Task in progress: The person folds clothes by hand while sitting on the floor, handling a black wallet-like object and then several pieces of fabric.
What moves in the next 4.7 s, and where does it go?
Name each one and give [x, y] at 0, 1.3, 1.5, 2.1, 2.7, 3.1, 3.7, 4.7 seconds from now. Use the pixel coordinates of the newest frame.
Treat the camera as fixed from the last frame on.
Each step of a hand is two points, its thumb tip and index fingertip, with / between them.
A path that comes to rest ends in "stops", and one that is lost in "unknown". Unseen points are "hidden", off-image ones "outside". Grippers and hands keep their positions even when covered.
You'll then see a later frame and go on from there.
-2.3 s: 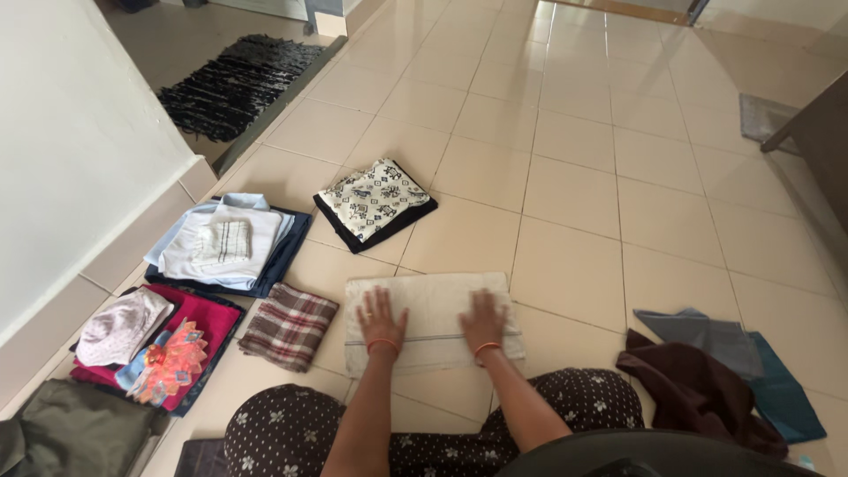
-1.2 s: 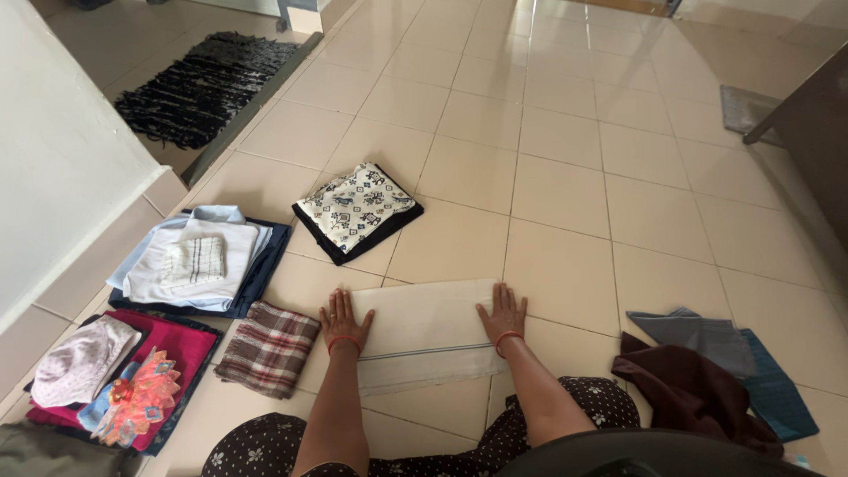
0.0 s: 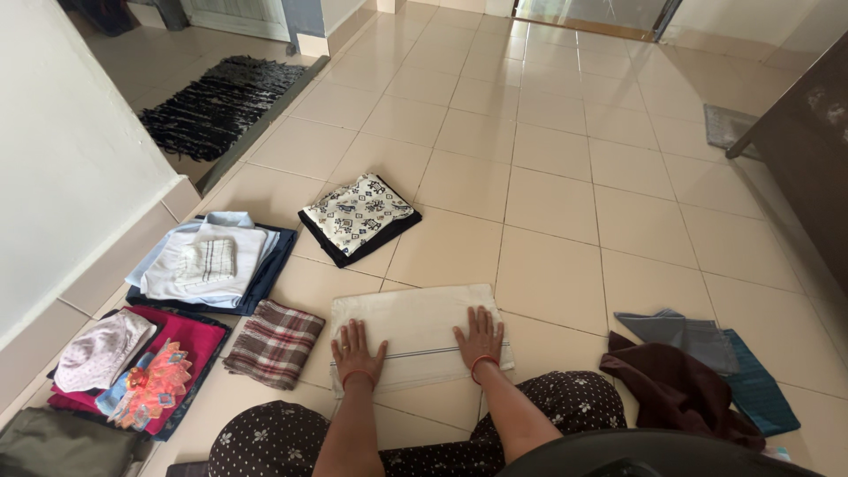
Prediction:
white cloth with dark stripes: [419, 335] [430, 345] [429, 343] [425, 339] [428, 343] [424, 345] [425, 352] [420, 355]
left hand: [385, 343]/[360, 320] [389, 342]/[358, 327] [393, 329]/[369, 309] [384, 324]/[359, 305] [383, 324]/[358, 309] [448, 377]/[436, 343] [451, 398]/[442, 362] [355, 345]/[367, 347]
right hand: [454, 327]/[472, 305] [467, 330]/[481, 308] [430, 334]/[437, 308] [434, 309]/[449, 283] [496, 322]/[519, 317] [498, 330]/[507, 326] [496, 328]/[502, 326] [474, 335]/[479, 304]

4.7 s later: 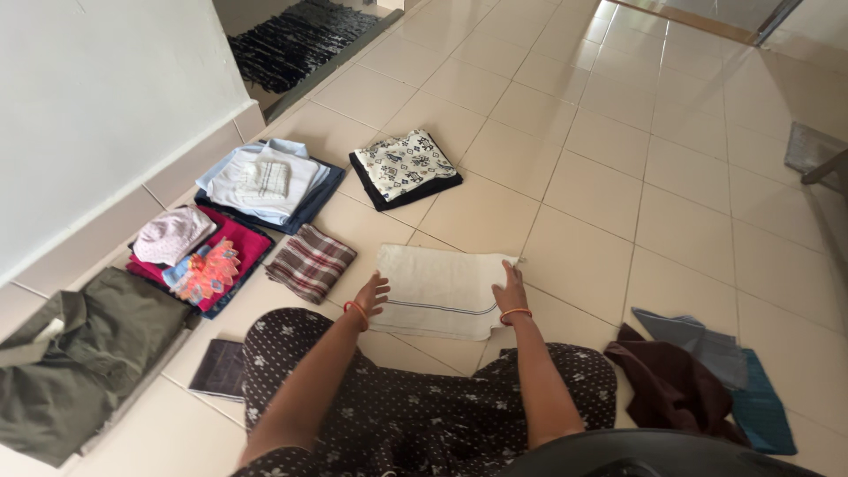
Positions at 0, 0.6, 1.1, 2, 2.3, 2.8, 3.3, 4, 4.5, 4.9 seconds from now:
white cloth with dark stripes: [440, 291] [413, 282] [409, 279] [410, 285] [414, 284] [427, 284] [421, 292] stops
left hand: [384, 269]/[394, 276] [357, 261]/[373, 269] [385, 276]/[369, 268] [375, 303]/[377, 281] [384, 288]/[376, 274] [411, 315]/[410, 301] [403, 309]/[410, 280] [396, 310]/[408, 280] [420, 279]/[414, 255] [384, 264]/[381, 256]
right hand: [493, 285]/[504, 258] [389, 277]/[398, 249] [399, 284]/[397, 256] [442, 305]/[430, 284] [414, 311]/[409, 288] [429, 299]/[445, 279] [454, 278]/[458, 277] [455, 253]/[462, 253] [440, 266]/[442, 251] [448, 252]/[448, 239]

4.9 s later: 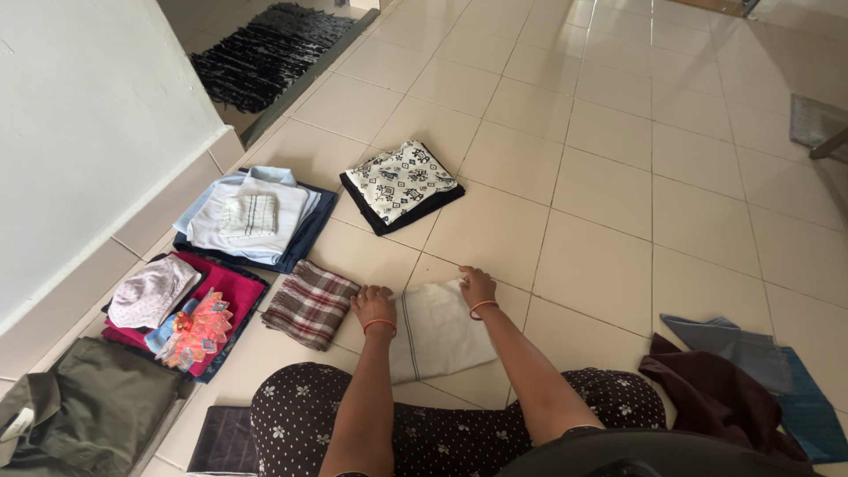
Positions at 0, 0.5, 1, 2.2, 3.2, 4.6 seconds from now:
white cloth with dark stripes: [436, 330] [432, 329] [432, 328] [436, 328] [445, 325] [455, 326]
left hand: [393, 301]/[388, 292] [383, 297]/[380, 298] [384, 298]/[380, 294] [439, 319]/[414, 292] [439, 315]/[415, 286] [438, 307]/[412, 280]
right hand: [460, 281]/[458, 266] [458, 281]/[463, 273] [456, 280]/[459, 270] [438, 318]/[456, 287] [453, 303]/[477, 280] [471, 306]/[497, 284]

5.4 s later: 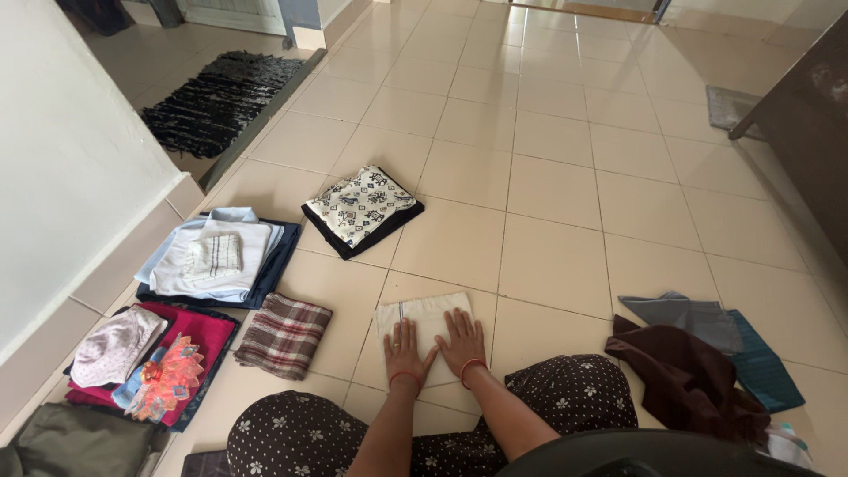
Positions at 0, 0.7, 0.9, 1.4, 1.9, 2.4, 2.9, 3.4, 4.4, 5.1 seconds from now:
white cloth with dark stripes: [427, 339] [427, 338] [429, 340] [428, 341] [428, 344] [434, 354] [429, 354] [423, 355] [442, 284] [429, 334]
left hand: [438, 346]/[411, 320] [415, 333]/[389, 313] [428, 332]/[406, 307] [413, 342]/[389, 317] [415, 351]/[394, 333] [397, 414]/[396, 411] [432, 395]/[431, 385] [447, 386]/[452, 379] [394, 342]/[404, 346] [392, 373]/[384, 364]
right hand: [436, 338]/[447, 311] [440, 336]/[450, 310] [435, 339]/[447, 311] [449, 331]/[466, 305] [462, 336]/[474, 316] [474, 371]/[482, 369] [475, 378]/[487, 362] [455, 359]/[458, 367] [433, 314]/[421, 306] [457, 372]/[466, 368]

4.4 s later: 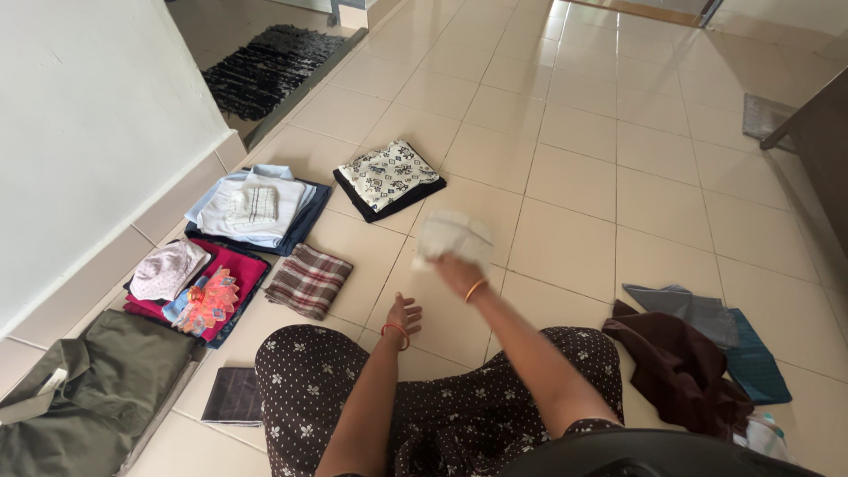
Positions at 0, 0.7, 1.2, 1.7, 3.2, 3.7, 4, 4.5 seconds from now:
white cloth with dark stripes: [453, 241] [437, 288] [438, 288] [438, 289] [439, 282] stops
left hand: [405, 289]/[413, 297] [400, 318]/[394, 311] [402, 316]/[393, 313] [413, 316]/[418, 311] [439, 293]/[426, 271] [439, 292]/[426, 270] [438, 293]/[426, 271] [434, 290]/[419, 270]
right hand: [442, 267]/[432, 260] [459, 324]/[467, 321] [457, 320]/[464, 321] [451, 317]/[456, 316] [450, 284]/[463, 263] [446, 259]/[459, 237] [447, 259]/[461, 239] [443, 279]/[461, 258]

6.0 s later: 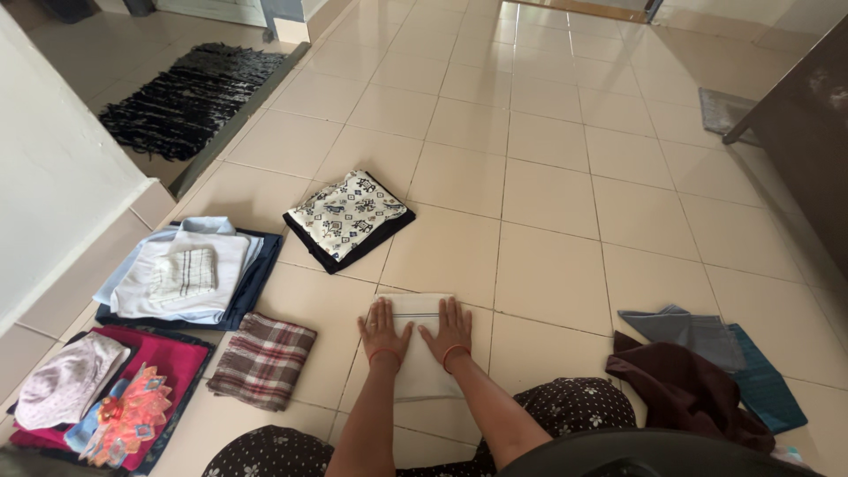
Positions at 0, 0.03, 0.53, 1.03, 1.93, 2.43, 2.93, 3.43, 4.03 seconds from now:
white cloth with dark stripes: [417, 344] [417, 346] [419, 350] [421, 357] [402, 375] [413, 372] [411, 370] stops
left hand: [410, 324]/[387, 300] [410, 325]/[385, 301] [429, 361]/[409, 333] [407, 379]/[381, 350] [370, 408]/[370, 364] [401, 418]/[401, 392] [415, 376]/[397, 348] [405, 367]/[383, 340] [394, 350]/[372, 329]
right hand: [420, 327]/[444, 300] [421, 327]/[445, 300] [420, 361]/[429, 332] [436, 372]/[450, 341] [417, 437]/[414, 422] [454, 418]/[460, 386] [416, 381]/[408, 357] [409, 346]/[418, 315] [409, 349]/[421, 318]

